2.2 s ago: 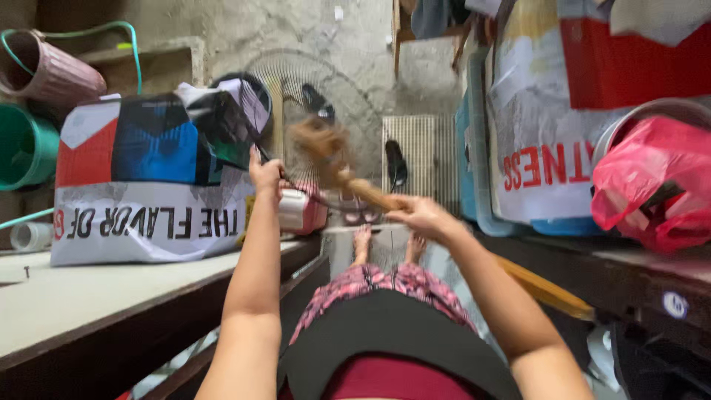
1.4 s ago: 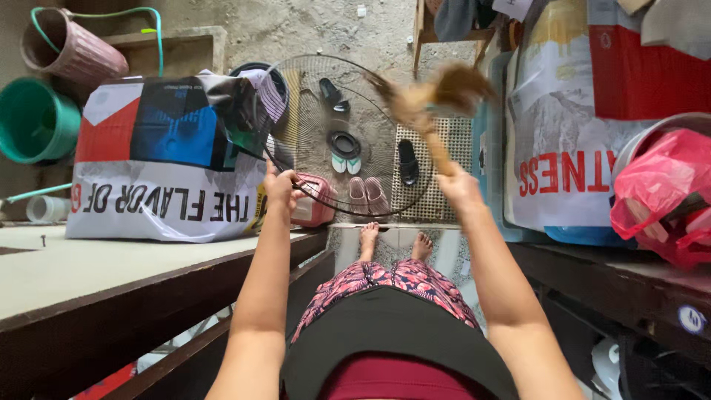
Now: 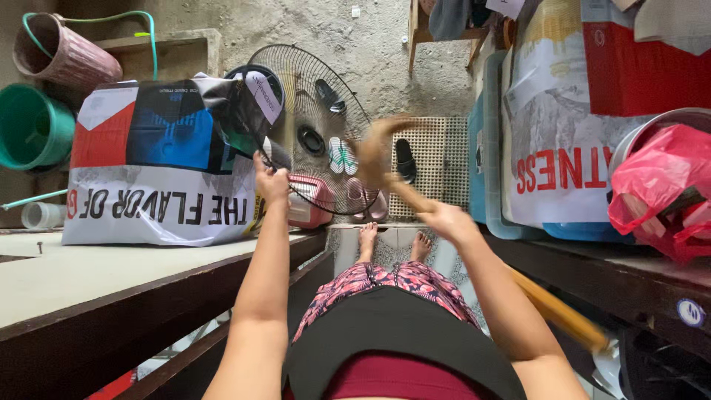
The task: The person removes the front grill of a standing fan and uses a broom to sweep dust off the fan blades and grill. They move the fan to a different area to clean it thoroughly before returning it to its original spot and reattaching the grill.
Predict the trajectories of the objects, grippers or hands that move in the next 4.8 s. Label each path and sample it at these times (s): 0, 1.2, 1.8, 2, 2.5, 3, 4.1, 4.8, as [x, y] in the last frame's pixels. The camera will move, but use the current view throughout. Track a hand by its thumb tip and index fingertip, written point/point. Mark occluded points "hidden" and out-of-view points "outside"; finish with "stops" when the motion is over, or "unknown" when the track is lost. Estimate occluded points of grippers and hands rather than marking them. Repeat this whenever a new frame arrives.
round black wire fan grill: [311, 136] [322, 134] [306, 121] [315, 124] [367, 141] [440, 208] outside outside
straw broom with blue band: [407, 194] [390, 182] [399, 218] [396, 193] [489, 220] [470, 333] outside outside
left hand: [283, 172]/[255, 149] [277, 145]/[260, 120] [259, 120]/[248, 93] [272, 128]/[262, 99] [324, 128]/[326, 97] [429, 177]/[466, 174] outside outside
right hand: [422, 216]/[425, 204] [415, 198]/[406, 198] [414, 228]/[414, 222] [408, 217]/[412, 204] [479, 240]/[483, 244] [458, 345]/[454, 354] outside outside

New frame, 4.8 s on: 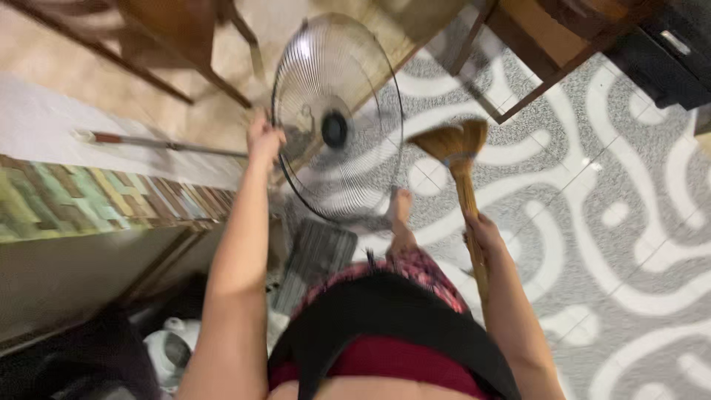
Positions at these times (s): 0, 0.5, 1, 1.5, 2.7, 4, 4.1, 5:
round black wire fan grill: [336, 124] [281, 49] [233, 17] outside outside outside outside outside
straw broom with blue band: [465, 194] [412, 77] [359, 4] outside outside outside outside outside
left hand: [281, 140]/[269, 108] [235, 68]/[215, 46] [207, 44]/[177, 37] [195, 8]/[166, 25] outside outside outside outside
right hand: [466, 216]/[464, 216] [423, 90]/[424, 89] [370, 8]/[377, 18] outside outside outside outside outside

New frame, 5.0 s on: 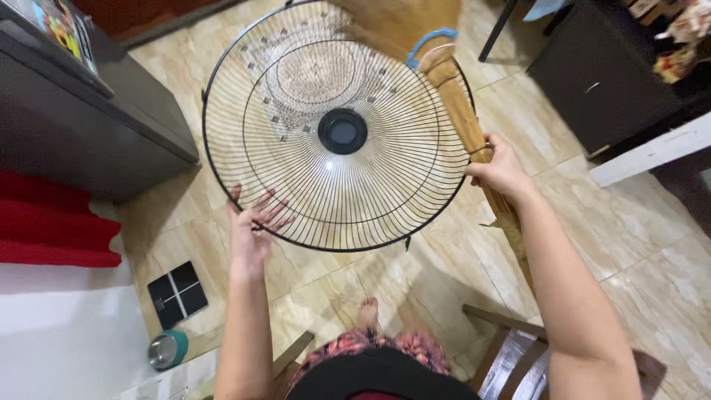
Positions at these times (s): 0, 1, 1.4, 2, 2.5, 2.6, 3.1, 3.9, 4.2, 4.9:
round black wire fan grill: [340, 129] outside outside outside outside outside outside outside outside outside
straw broom with blue band: [461, 113] outside outside outside outside outside outside outside outside outside
left hand: [260, 216]/[238, 186] [317, 14]/[300, 9] outside outside outside outside outside outside outside outside
right hand: [465, 170]/[473, 143] outside outside outside outside outside outside outside outside outside

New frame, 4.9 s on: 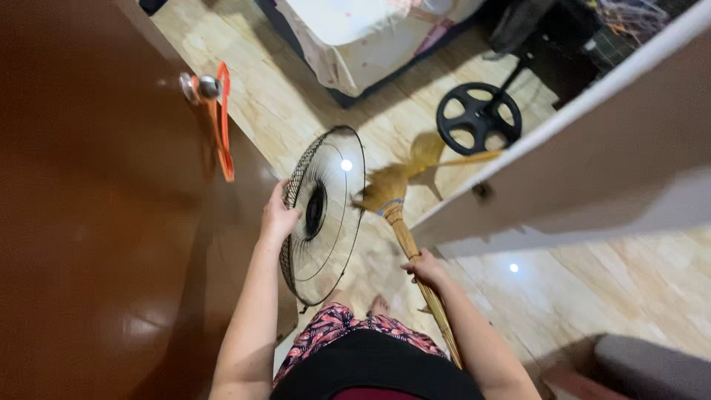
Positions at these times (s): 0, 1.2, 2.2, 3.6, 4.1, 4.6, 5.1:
round black wire fan grill: [320, 212] outside outside outside outside outside outside
straw broom with blue band: [404, 239] outside outside outside outside outside outside
left hand: [296, 206]/[284, 176] outside outside outside outside outside outside
right hand: [402, 264]/[410, 254] [457, 7]/[473, 7] outside outside outside outside outside

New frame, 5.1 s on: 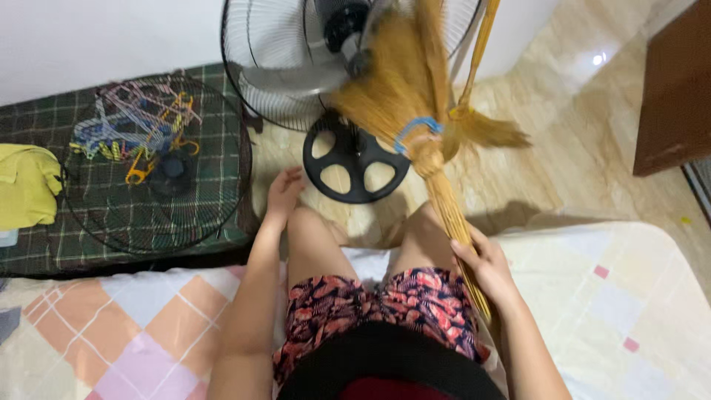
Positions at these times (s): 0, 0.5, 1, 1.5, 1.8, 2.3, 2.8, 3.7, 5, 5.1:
straw broom with blue band: [442, 194] [444, 192] [501, 174] [520, 157] [502, 172] [541, 158] [531, 145] [392, 191] [476, 167] [443, 158]
gray three-blade fan propeller: [358, 58] [358, 58] [363, 58] [366, 58] [363, 54] [366, 57] [363, 55] [355, 65] [359, 62] [352, 18]
left hand: [302, 181]/[302, 167] [305, 185]/[306, 172] [315, 193]/[317, 180] [315, 195]/[317, 183] [323, 197]/[326, 184] [324, 197]/[327, 185] [322, 201]/[326, 188] [310, 210]/[312, 198] [340, 47]/[323, 24] [346, 41]/[332, 17]
right hand: [457, 246]/[457, 227] [451, 232]/[449, 225] [486, 215]/[483, 212] [502, 208]/[502, 210] [488, 212]/[488, 208] [508, 203]/[514, 198] [500, 205]/[509, 198] [419, 249]/[431, 238] [479, 217]/[479, 205] [468, 206]/[468, 195]

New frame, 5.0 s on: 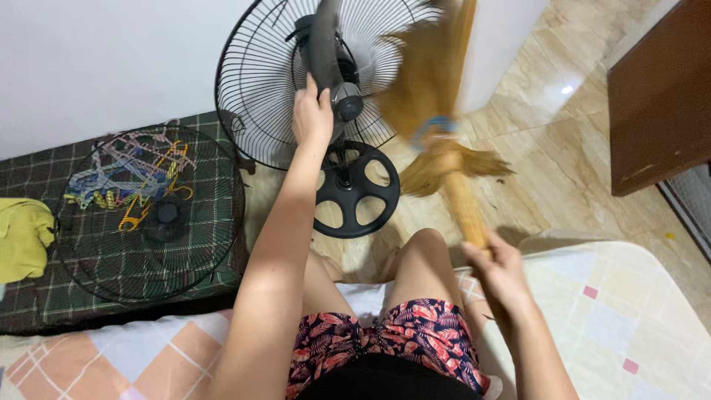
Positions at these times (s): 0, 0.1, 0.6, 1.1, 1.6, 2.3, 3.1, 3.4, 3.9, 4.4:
straw broom with blue band: [459, 194] [427, 187] [497, 178] [518, 173] [522, 179] [520, 171] [429, 217] [376, 251] [369, 252] [368, 238]
gray three-blade fan propeller: [345, 103] [337, 65] [350, 99] [350, 104] [348, 103] [351, 109] [343, 107] stops
left hand: [326, 93]/[309, 74] [331, 87]/[318, 68] [339, 100]/[321, 62] [327, 136]/[314, 99] [324, 149]/[312, 117] [321, 185]/[318, 163] [304, 240]/[301, 228] [312, 239]/[310, 225] stops
right hand: [466, 242]/[466, 230] [454, 231]/[454, 221] [489, 226]/[488, 227] [497, 216]/[504, 204] [499, 227]/[514, 212] [494, 213]/[506, 207] [435, 247]/[443, 233] [407, 277]/[412, 259] [400, 282]/[405, 260] [389, 263]/[391, 232]

